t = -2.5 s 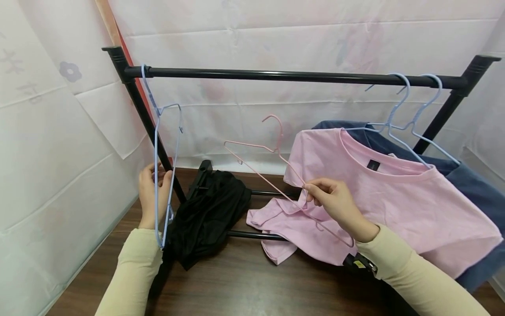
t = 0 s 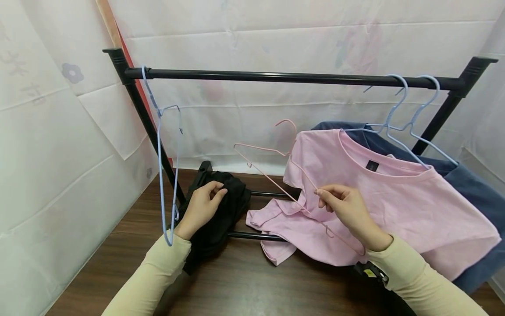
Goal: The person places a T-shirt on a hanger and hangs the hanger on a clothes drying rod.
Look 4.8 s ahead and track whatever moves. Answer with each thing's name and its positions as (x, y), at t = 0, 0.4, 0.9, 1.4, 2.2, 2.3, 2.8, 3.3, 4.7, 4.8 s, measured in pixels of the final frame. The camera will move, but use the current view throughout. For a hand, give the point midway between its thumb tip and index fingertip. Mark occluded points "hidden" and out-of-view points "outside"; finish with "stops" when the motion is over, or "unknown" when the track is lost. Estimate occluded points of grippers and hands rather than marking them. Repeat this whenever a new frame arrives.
black T-shirt: (213, 215) (213, 215) (216, 211) (220, 210) (229, 220) stops
left hand: (219, 190) (237, 190) (258, 207) (260, 223) (245, 167) (243, 166) (231, 163) (230, 174) (232, 167) (231, 165)

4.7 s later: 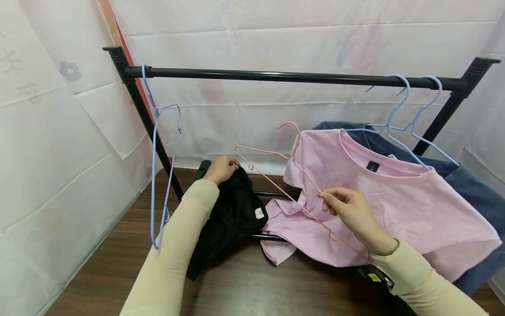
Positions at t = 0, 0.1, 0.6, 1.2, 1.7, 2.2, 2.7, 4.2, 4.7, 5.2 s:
pink wire hanger: (295, 176) (295, 176) (291, 180) (287, 189) (289, 188) (291, 186) (291, 184) (289, 179) (292, 175) (289, 177)
left hand: (232, 166) (231, 165) (223, 163) (215, 159) (214, 157) (218, 155) (226, 156) (240, 152) (236, 148) (242, 152)
right hand: (314, 196) (315, 196) (314, 203) (315, 215) (315, 212) (313, 209) (310, 207) (306, 203) (311, 201) (306, 202)

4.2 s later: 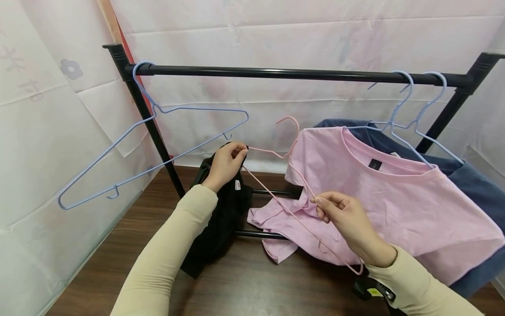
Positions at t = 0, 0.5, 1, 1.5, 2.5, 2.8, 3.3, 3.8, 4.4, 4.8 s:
pink wire hanger: (290, 177) (293, 173) (290, 176) (291, 174) (291, 173) (287, 173) (283, 171) (282, 169) stops
black T-shirt: (223, 209) (222, 207) (224, 208) (227, 208) (223, 205) (224, 203) (233, 201) (238, 203) (233, 201) (230, 204)
left hand: (241, 151) (237, 147) (243, 150) (253, 150) (236, 139) (239, 141) (260, 147) (268, 154) (264, 142) (262, 151)
right hand: (308, 201) (312, 200) (307, 200) (307, 199) (309, 200) (306, 201) (300, 196) stops

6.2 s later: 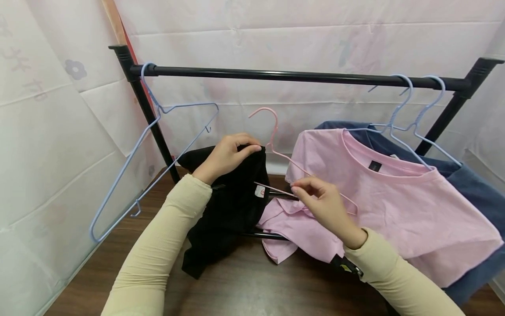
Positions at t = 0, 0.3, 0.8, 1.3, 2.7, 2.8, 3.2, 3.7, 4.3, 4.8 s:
pink wire hanger: (271, 165) (270, 164) (270, 166) (269, 167) (261, 161) (261, 161) (257, 157) (250, 154) (243, 150) (241, 149)
black T-shirt: (227, 204) (227, 203) (227, 204) (227, 205) (236, 208) (237, 208) (241, 205) (246, 205) (249, 202) (251, 200)
left hand: (254, 148) (254, 148) (255, 150) (254, 151) (244, 145) (244, 145) (241, 143) (233, 140) (225, 136) (222, 134)
right hand: (286, 189) (265, 201) (245, 217) (242, 226) (273, 206) (276, 204) (288, 198) (303, 200) (317, 200) (323, 196)

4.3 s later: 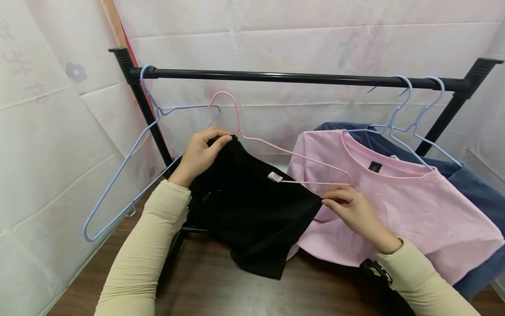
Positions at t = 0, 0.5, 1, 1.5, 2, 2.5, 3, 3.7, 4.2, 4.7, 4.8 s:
pink wire hanger: (243, 151) (241, 150) (240, 148) (239, 152) (238, 154) (240, 156) (244, 155) (252, 158) stops
black T-shirt: (249, 204) (251, 202) (251, 202) (252, 203) (256, 202) (257, 202) stops
left hand: (225, 137) (222, 136) (220, 136) (219, 138) (218, 140) (223, 142) (228, 142) (236, 145) (237, 144) stops
right hand: (317, 202) (323, 197) (323, 198) (328, 195) (339, 187) (337, 180) (327, 176) (310, 174) (302, 169) (318, 169) (318, 174)

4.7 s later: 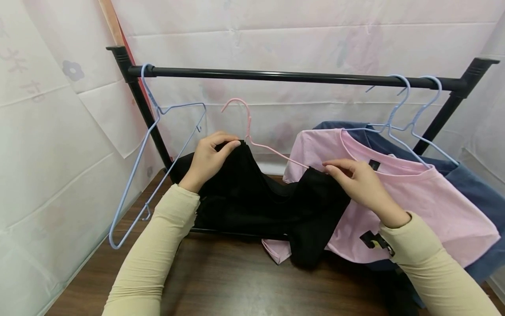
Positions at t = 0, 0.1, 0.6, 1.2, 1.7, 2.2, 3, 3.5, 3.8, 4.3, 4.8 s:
pink wire hanger: (249, 154) (249, 155) (251, 147) (256, 149) (263, 148) (272, 145) (273, 144) (274, 145) (277, 142) (283, 141) (298, 131)
black T-shirt: (259, 205) (259, 205) (263, 198) (264, 197) (266, 197) (270, 196) (271, 194) (273, 195) (274, 193) (277, 193) (286, 187)
left hand: (234, 142) (234, 141) (235, 136) (242, 138) (234, 138) (220, 140) (213, 141) (214, 143) (212, 144) (206, 157) (192, 177)
right hand: (318, 167) (318, 173) (323, 166) (309, 163) (315, 165) (324, 165) (329, 168) (335, 172) (340, 170) (348, 170) (363, 164)

